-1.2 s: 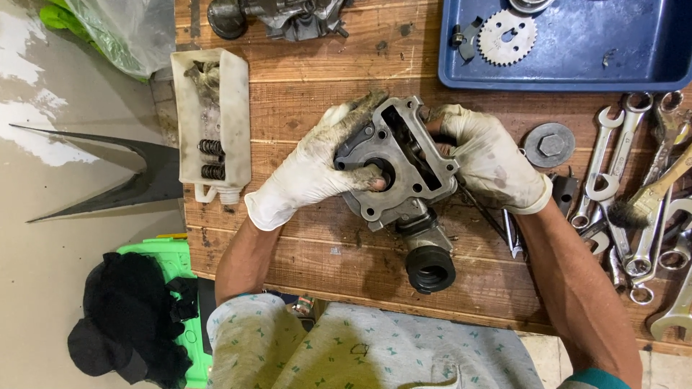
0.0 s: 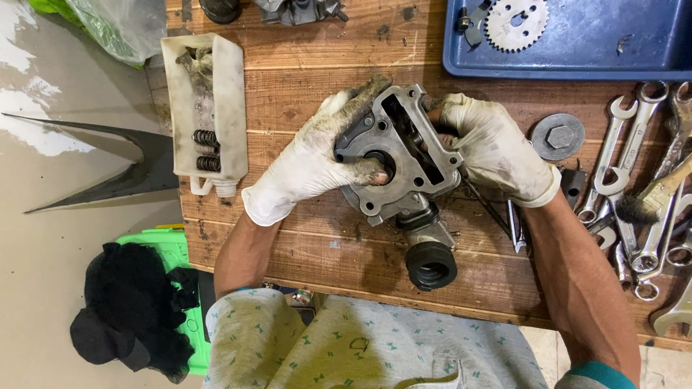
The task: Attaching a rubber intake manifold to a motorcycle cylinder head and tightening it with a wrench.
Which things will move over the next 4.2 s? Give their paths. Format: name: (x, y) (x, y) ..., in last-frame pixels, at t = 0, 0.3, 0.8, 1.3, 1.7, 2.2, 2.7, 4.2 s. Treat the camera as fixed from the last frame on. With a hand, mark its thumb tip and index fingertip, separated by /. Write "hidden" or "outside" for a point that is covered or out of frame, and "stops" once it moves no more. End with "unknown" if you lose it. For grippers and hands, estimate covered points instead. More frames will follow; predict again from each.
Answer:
left hand: (395, 181)/(384, 87) (394, 177)/(383, 84) (398, 173)/(380, 81) (387, 174)/(374, 83) (388, 172)/(377, 84) stops

